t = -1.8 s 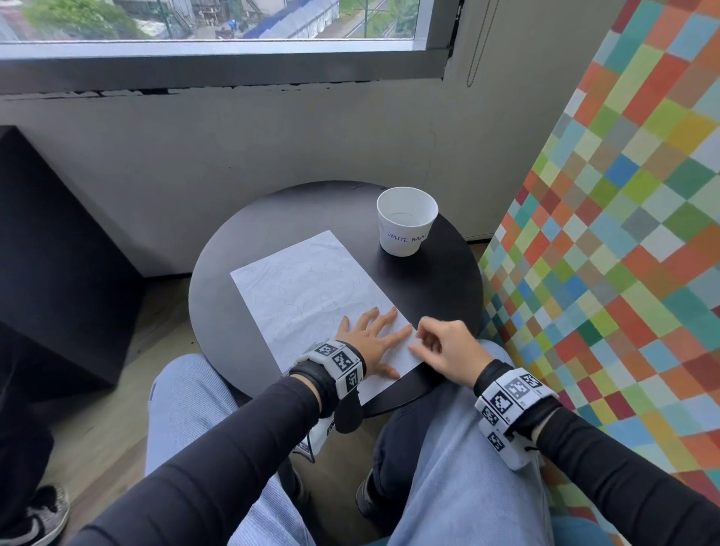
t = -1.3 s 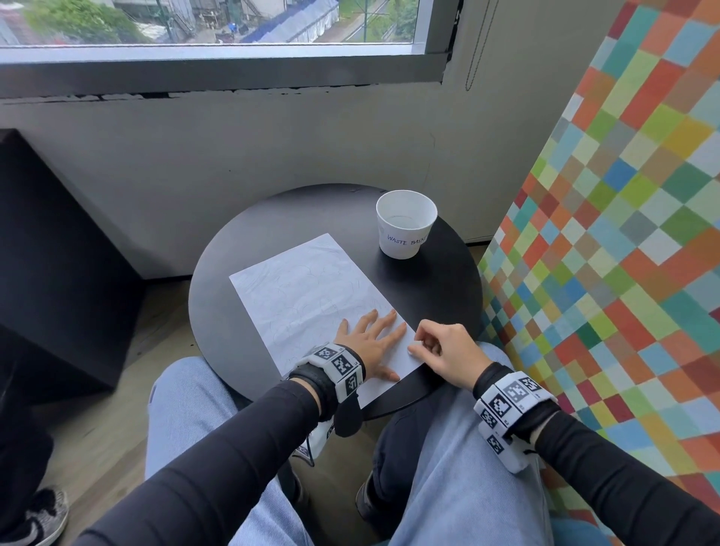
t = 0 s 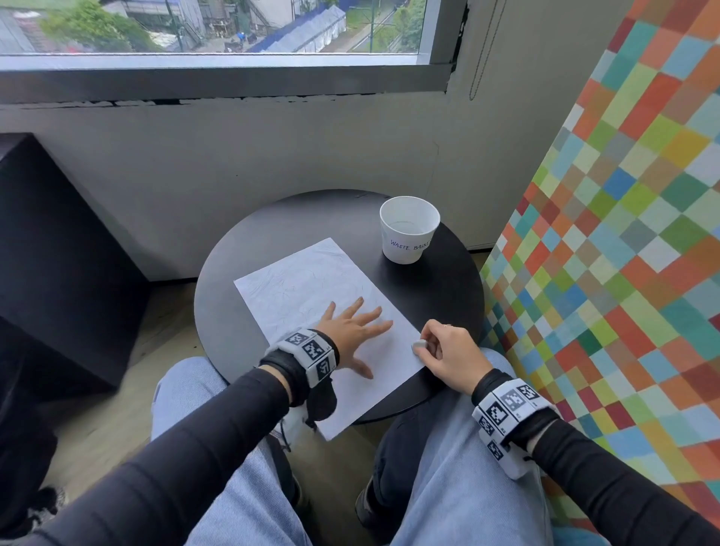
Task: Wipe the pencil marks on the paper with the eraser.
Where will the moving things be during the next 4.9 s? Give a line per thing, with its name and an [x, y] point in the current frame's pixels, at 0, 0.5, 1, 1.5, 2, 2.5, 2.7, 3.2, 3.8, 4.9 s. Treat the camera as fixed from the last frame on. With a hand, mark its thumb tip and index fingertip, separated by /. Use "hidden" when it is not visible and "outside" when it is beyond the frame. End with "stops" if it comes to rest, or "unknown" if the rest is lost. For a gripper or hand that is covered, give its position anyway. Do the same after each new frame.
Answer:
small gray-white eraser: [420, 343] [402, 363] [420, 340] [394, 374] [409, 348] [389, 371] [404, 351] [405, 349] [385, 381] [397, 361]
left hand: [375, 376]/[392, 319] [379, 398]/[399, 334] [381, 398]/[399, 332] [383, 398]/[400, 330] [385, 397]/[399, 330] [387, 398]/[400, 330] [387, 398]/[399, 330] [378, 399]/[396, 331] [372, 398]/[394, 329] [386, 400]/[399, 328]
right hand: [416, 345]/[427, 346] [404, 359]/[417, 361] [418, 343]/[431, 348] [394, 375]/[408, 376] [405, 350]/[419, 355] [388, 374]/[403, 377] [400, 358]/[414, 362] [403, 353]/[418, 358] [383, 385]/[399, 385] [399, 358]/[409, 360]

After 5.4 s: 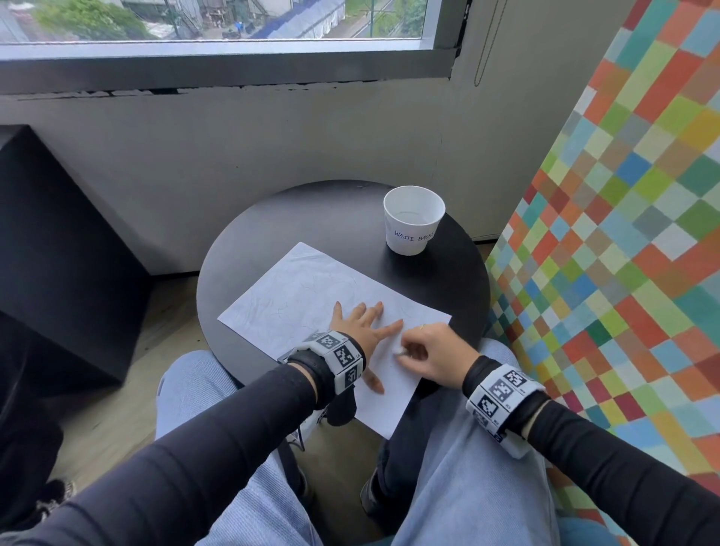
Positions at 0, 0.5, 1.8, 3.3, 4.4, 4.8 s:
small gray-white eraser: [401, 353] [400, 350] [414, 339] [389, 363] [389, 352] [399, 334]
left hand: [379, 391]/[399, 316] [379, 391]/[397, 315] [381, 392]/[394, 313] [384, 392]/[389, 310] stops
right hand: [399, 356]/[413, 358] [403, 348]/[419, 352] [413, 341]/[428, 346] [390, 366]/[404, 367] [391, 350]/[406, 356] [396, 335]/[411, 343]

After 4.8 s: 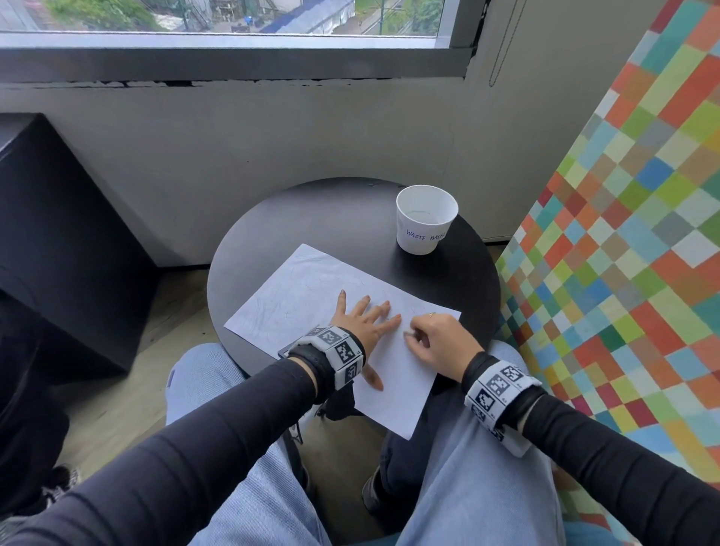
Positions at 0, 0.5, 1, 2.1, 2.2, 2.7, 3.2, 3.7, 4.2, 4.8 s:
white sheet of paper: [345, 326] [346, 327] [345, 327] [358, 329] [359, 328] [359, 312] stops
small gray-white eraser: [409, 333] [390, 364] [394, 364] [436, 340] [436, 339] [420, 365] [405, 351] [400, 352] [409, 369] [403, 354]
left hand: [379, 388]/[396, 310] [380, 388]/[390, 306] [379, 385]/[390, 304] [382, 394]/[414, 321] [408, 388]/[420, 318] [394, 385]/[402, 307] [382, 390]/[392, 305] [381, 388]/[391, 302] [381, 387]/[385, 297] [379, 385]/[386, 296]
right hand: [406, 335]/[422, 343] [395, 353]/[411, 361] [397, 357]/[413, 363] [435, 339]/[440, 338] [435, 339]/[441, 338] [419, 367]/[425, 364] [404, 354]/[409, 351] [400, 355]/[403, 351] [406, 365]/[409, 363] [402, 354]/[403, 352]

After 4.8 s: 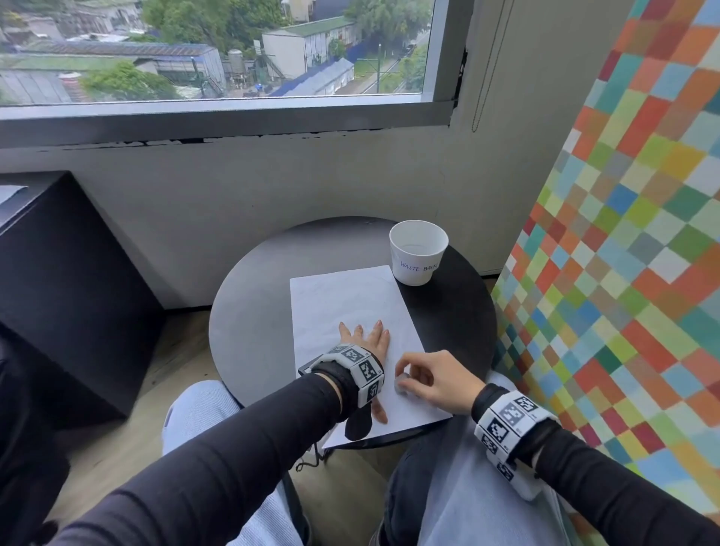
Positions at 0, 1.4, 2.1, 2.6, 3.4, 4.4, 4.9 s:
small gray-white eraser: [401, 383] [409, 372] [415, 396] [412, 368] [415, 370] [419, 386] [413, 374]
right hand: [400, 383]/[401, 381] [406, 374]/[411, 373] [411, 387]/[414, 386] [408, 369]/[412, 365] [412, 370]/[415, 369] [415, 382]/[418, 382] [410, 374]/[412, 373]

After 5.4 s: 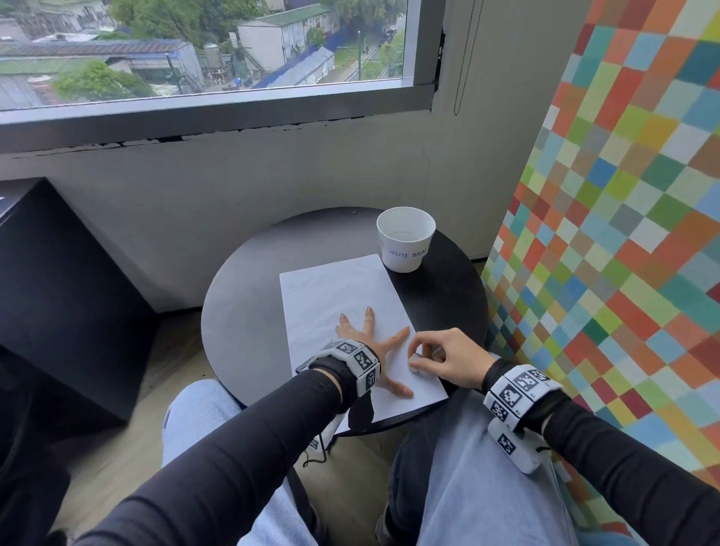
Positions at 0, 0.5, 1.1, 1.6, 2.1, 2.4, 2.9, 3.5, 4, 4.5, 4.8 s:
small gray-white eraser: [414, 365] [421, 384] [412, 351] [409, 367] [415, 358] [416, 356] [421, 377] [416, 358] [423, 381] [419, 376] [418, 374]
right hand: [411, 363]/[414, 362] [414, 379]/[415, 379] [409, 356]/[412, 353] [407, 365]/[408, 364] [411, 363]/[411, 361] [413, 354]/[411, 352] [415, 373]/[414, 371] [414, 361]/[413, 359] [419, 375]/[419, 375] [416, 368]/[417, 369] [416, 370]/[416, 371]

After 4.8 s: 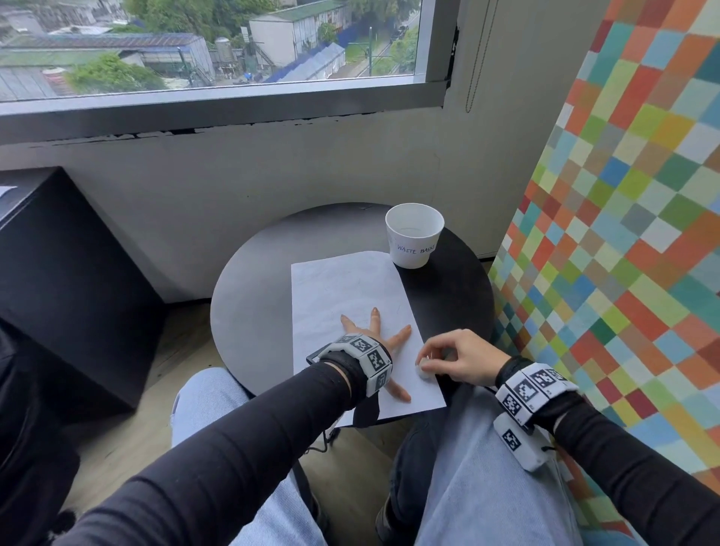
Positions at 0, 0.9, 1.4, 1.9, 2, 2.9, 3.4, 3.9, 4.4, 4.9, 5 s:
white sheet of paper: [353, 329] [354, 329] [353, 330] [354, 330] [353, 330] [353, 333] [351, 334] [346, 357] stops
small gray-white eraser: [424, 369] [426, 367] [427, 368] [429, 372] [429, 373] [423, 369] [419, 363] [420, 340] [413, 352] stops
left hand: [408, 401]/[408, 323] [409, 402]/[409, 323] [409, 402]/[409, 324] [408, 400]/[408, 323] [408, 401]/[408, 324] [409, 403]/[408, 324] [393, 389]/[386, 319] [389, 380]/[375, 324] [402, 382]/[397, 324] stops
right hand: [421, 365]/[421, 366] [423, 370]/[421, 370] [426, 365]/[423, 366] [427, 368]/[425, 368] [427, 369]/[425, 370] [419, 365]/[417, 365] [414, 361]/[415, 359] [415, 345]/[424, 342] [409, 354]/[420, 355] stops

